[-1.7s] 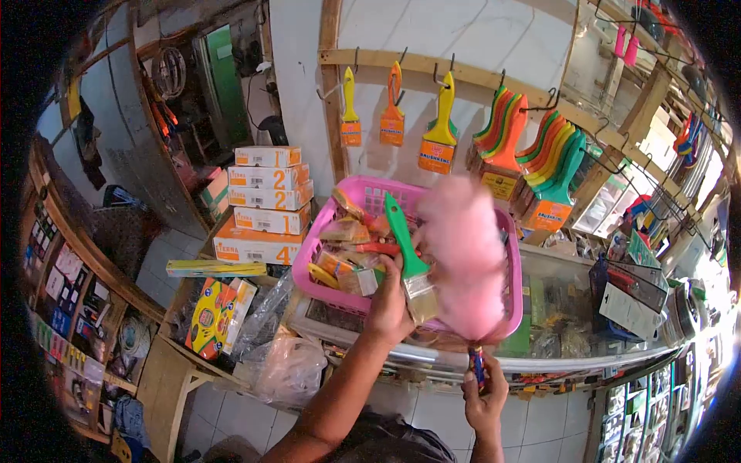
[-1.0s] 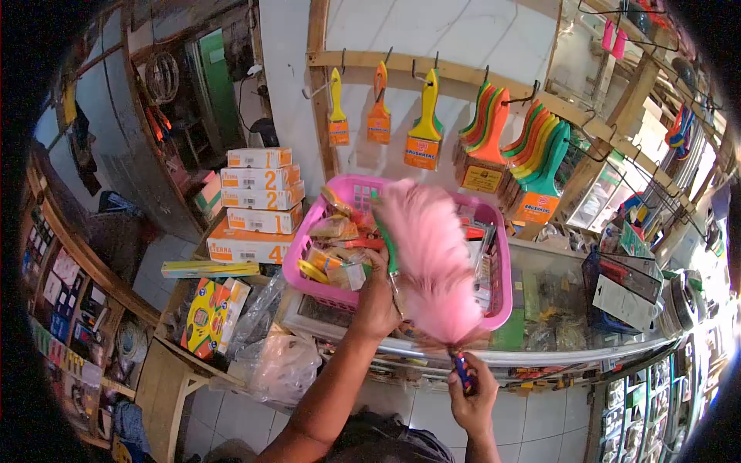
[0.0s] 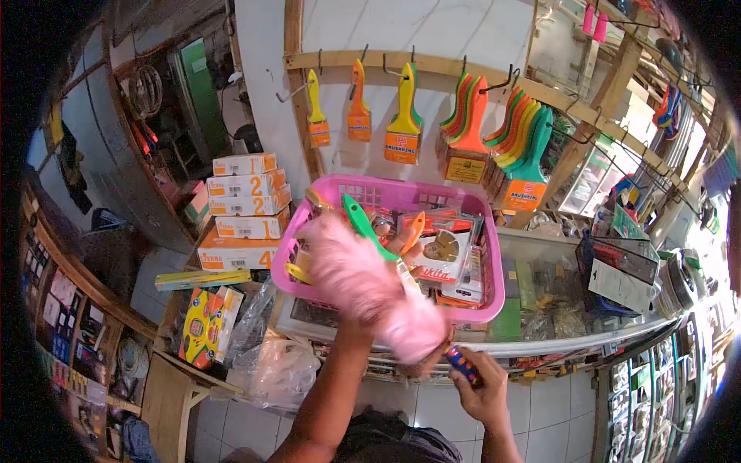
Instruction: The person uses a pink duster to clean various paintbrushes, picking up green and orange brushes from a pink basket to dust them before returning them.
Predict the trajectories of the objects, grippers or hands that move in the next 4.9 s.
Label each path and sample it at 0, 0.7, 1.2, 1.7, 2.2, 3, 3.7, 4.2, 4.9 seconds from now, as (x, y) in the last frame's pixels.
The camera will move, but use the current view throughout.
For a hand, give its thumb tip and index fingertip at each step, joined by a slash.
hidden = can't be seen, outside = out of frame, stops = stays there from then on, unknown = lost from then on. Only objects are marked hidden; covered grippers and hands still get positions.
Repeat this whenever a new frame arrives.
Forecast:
pink feather duster: (376, 292) (420, 269) (419, 267) (368, 291) (438, 243) (461, 253) (445, 352) (419, 357) (458, 237)
green-handled paintbrush: (380, 245) (373, 260) (363, 258) (376, 247) (376, 256) (392, 270) stops
left hand: (358, 253)/(393, 228) (361, 241)/(398, 226) (356, 243)/(385, 225) (345, 245)/(383, 221) (365, 244)/(397, 230) (385, 250)/(410, 248) (383, 252)/(414, 247) (380, 250)/(410, 251) (384, 251)/(413, 245)
right hand: (457, 369)/(466, 346) (463, 368)/(471, 348) (469, 358)/(475, 339) (463, 356)/(467, 336) (476, 346)/(481, 327) (522, 344)/(520, 337) (543, 328)/(531, 325) (532, 332)/(524, 325) (528, 331)/(520, 324)

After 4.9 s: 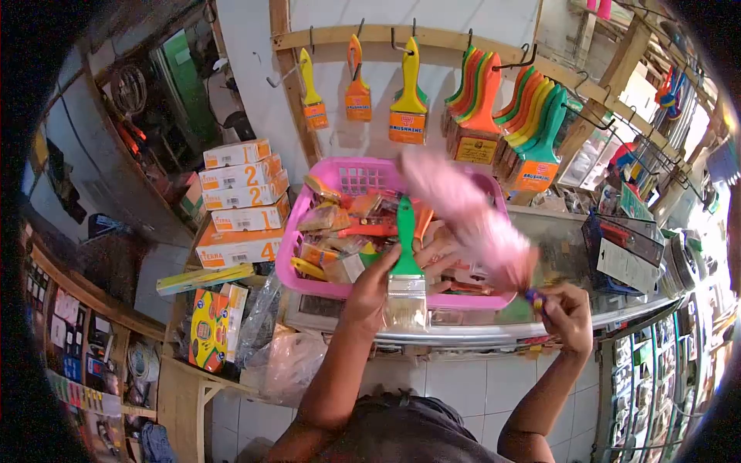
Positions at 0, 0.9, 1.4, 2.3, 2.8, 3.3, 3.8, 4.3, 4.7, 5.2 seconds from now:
pink feather duster: (472, 223) (437, 347) (470, 256) (428, 339) (457, 258) (432, 320) (430, 400) (432, 303) (426, 403) (422, 337)
green-handled paintbrush: (406, 260) (410, 251) (409, 261) (406, 259) (408, 273) (398, 256) (398, 261) (391, 235) (397, 263) (396, 261)
left hand: (398, 244)/(429, 236) (402, 246)/(415, 242) (394, 239)/(423, 229) (378, 241)/(417, 221) (385, 233)/(419, 222) (390, 244)/(420, 227) (382, 242)/(417, 228) (380, 242)/(409, 226) stops
right hand: (546, 320)/(537, 313) (554, 341)/(547, 330) (555, 320)/(552, 314) (544, 347)/(539, 333) (545, 339)/(537, 330) (540, 331)/(535, 323) (543, 356)/(539, 340) (539, 348)/(536, 337) (535, 352)/(534, 339) (551, 339)/(542, 329)

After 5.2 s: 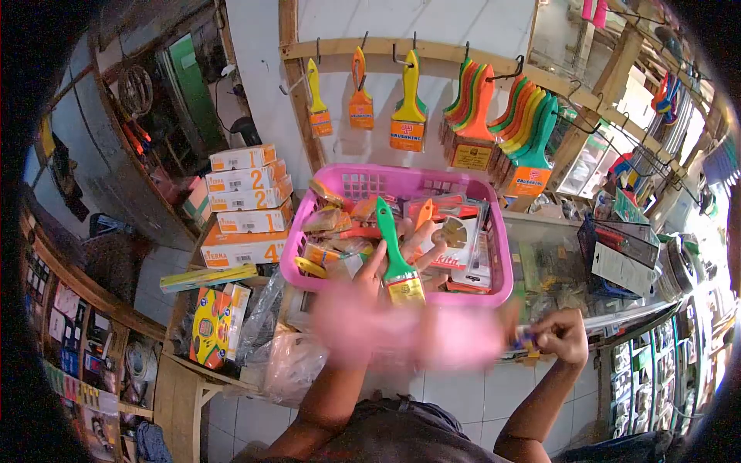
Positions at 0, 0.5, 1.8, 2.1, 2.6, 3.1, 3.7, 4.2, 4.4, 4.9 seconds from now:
pink feather duster: (419, 332) (416, 330) (539, 234) (542, 233) (538, 273) (528, 255) stops
green-handled paintbrush: (395, 257) (395, 255) (369, 141) (363, 146) (356, 114) stops
red-orange-handled paintbrush: (358, 231) (358, 231) (358, 231) (358, 231) (358, 231) (358, 231) (350, 229) (378, 212) (374, 190) (353, 181)
left hand: (381, 242)/(411, 223) (382, 238)/(409, 223) (373, 113)/(390, 118) (374, 109)/(383, 119) (361, 110)/(364, 128) (330, 160)/(330, 154) (324, 241)/(325, 215) (360, 251)/(363, 220) (356, 238)/(361, 204) (368, 222)/(356, 178)
right hand: (544, 334)/(535, 326) (528, 342)/(525, 335) (586, 322)/(577, 318) (585, 322)/(576, 318) (562, 321)/(563, 318) (541, 287)/(548, 272) (381, 230)/(378, 216) (398, 163)/(395, 171) (428, 168)/(411, 164) (537, 306)/(548, 294)

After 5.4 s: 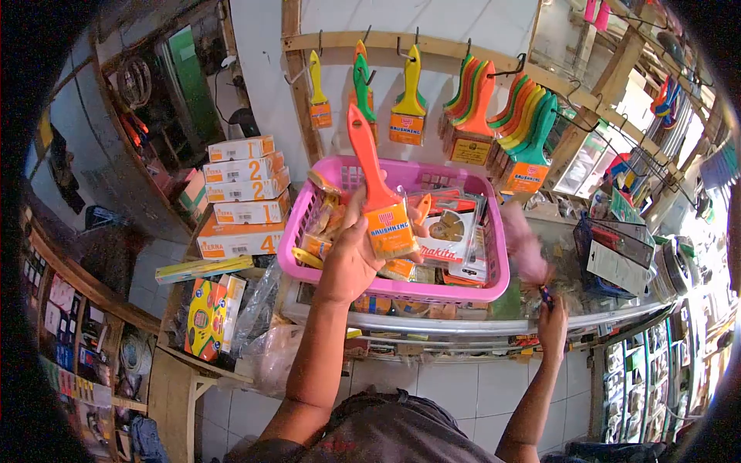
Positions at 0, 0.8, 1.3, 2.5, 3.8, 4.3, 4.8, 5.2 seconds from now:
pink feather duster: (527, 249) (499, 195) (464, 210) (422, 404) (419, 363) (421, 324) (486, 243) (532, 270)
red-orange-handled paintbrush: (377, 189) (381, 210) (374, 211) (400, 245) (404, 247) (409, 245) (416, 248) (371, 215)
left hand: (363, 213)/(380, 174) (330, 210)/(387, 182) (319, 206)/(375, 180) (329, 232)/(428, 221) (399, 265)/(410, 225) (423, 287)/(417, 237) (423, 279)/(421, 237) (363, 224)/(398, 220)
right hand: (547, 305)/(552, 295) (492, 319)/(500, 298) (481, 338)/(478, 315) (516, 370)/(515, 349) (518, 359)/(520, 337) (523, 363)/(523, 345) (535, 333)/(535, 321) (548, 326)/(552, 321)

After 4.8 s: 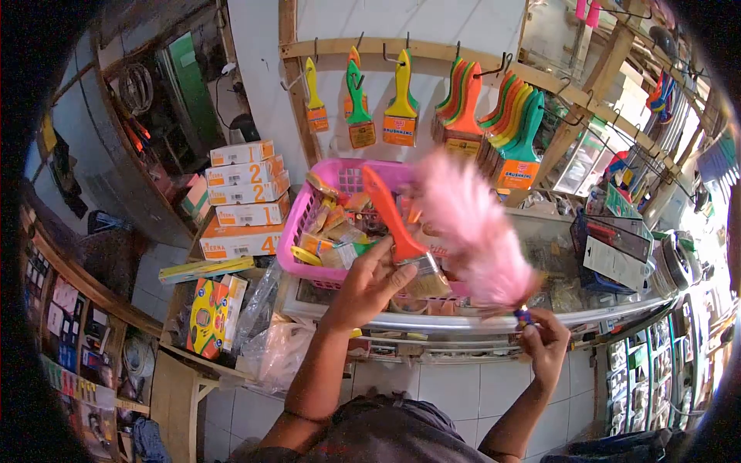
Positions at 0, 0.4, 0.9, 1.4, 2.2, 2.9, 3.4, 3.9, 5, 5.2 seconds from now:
pink feather duster: (477, 237) (526, 266) (522, 253) (522, 253) (522, 253) (522, 253) (522, 253) (522, 253) (564, 238) (516, 224)
red-orange-handled paintbrush: (404, 240) (359, 206) (369, 159) (362, 141) (362, 148) (355, 104) (355, 97) stops
light orange-handled paintbrush: (402, 237) (402, 237) (402, 237) (402, 237) (402, 237) (402, 237) (402, 237) (402, 237) (401, 210) (401, 204)
left hand: (413, 271)/(411, 232) (351, 215)/(385, 212) (357, 195)/(407, 178) (352, 161)/(389, 156) (364, 159)/(378, 159) (347, 123)/(345, 108) (333, 149)/(326, 146) (335, 220)/(336, 221) (398, 231)/(389, 220) (403, 221)/(406, 208)
right hand: (528, 326)/(528, 314) (544, 320)/(548, 316) (506, 250)/(502, 238) (369, 91)/(367, 111) (357, 99)/(360, 118) (351, 81)/(357, 85) (379, 104)/(381, 94) (549, 286)/(560, 276) (544, 324)/(548, 316) (518, 325)/(522, 319)

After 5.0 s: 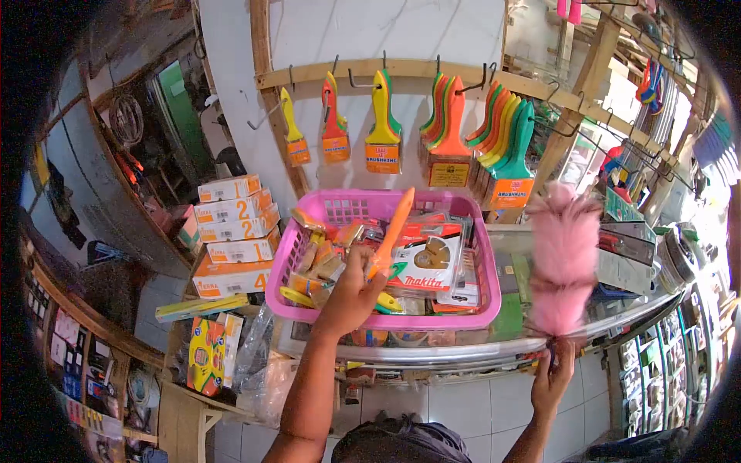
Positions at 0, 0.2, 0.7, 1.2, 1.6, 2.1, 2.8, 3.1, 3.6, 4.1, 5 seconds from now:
pink feather duster: (564, 266) (509, 260) (414, 248) (351, 268) (333, 297) (315, 304) (383, 261) (369, 276) (433, 251) (436, 264) (378, 358)
light orange-handled paintbrush: (387, 247) (385, 243) (373, 254) (348, 195) (367, 250) (376, 252) (368, 259) (372, 259) (379, 259) (380, 261) (387, 266)
left hand: (386, 270)/(376, 258) (387, 262)/(391, 245) (374, 277)/(372, 246) (344, 283)/(379, 242) (354, 269)/(381, 248) (356, 271)/(384, 257) (351, 257)/(377, 243) (343, 262)/(374, 238) (355, 257)/(391, 244) (353, 258)/(392, 245) (358, 266)/(395, 248)
right hand: (547, 349)/(551, 340) (519, 355)/(524, 349) (453, 365)/(459, 339) (422, 375)/(424, 346) (435, 370)/(439, 347) (425, 376)/(425, 352) (428, 364)/(430, 344) (428, 377)/(430, 354) (475, 369)/(473, 348) (505, 352)/(505, 330) (491, 380)/(484, 361)

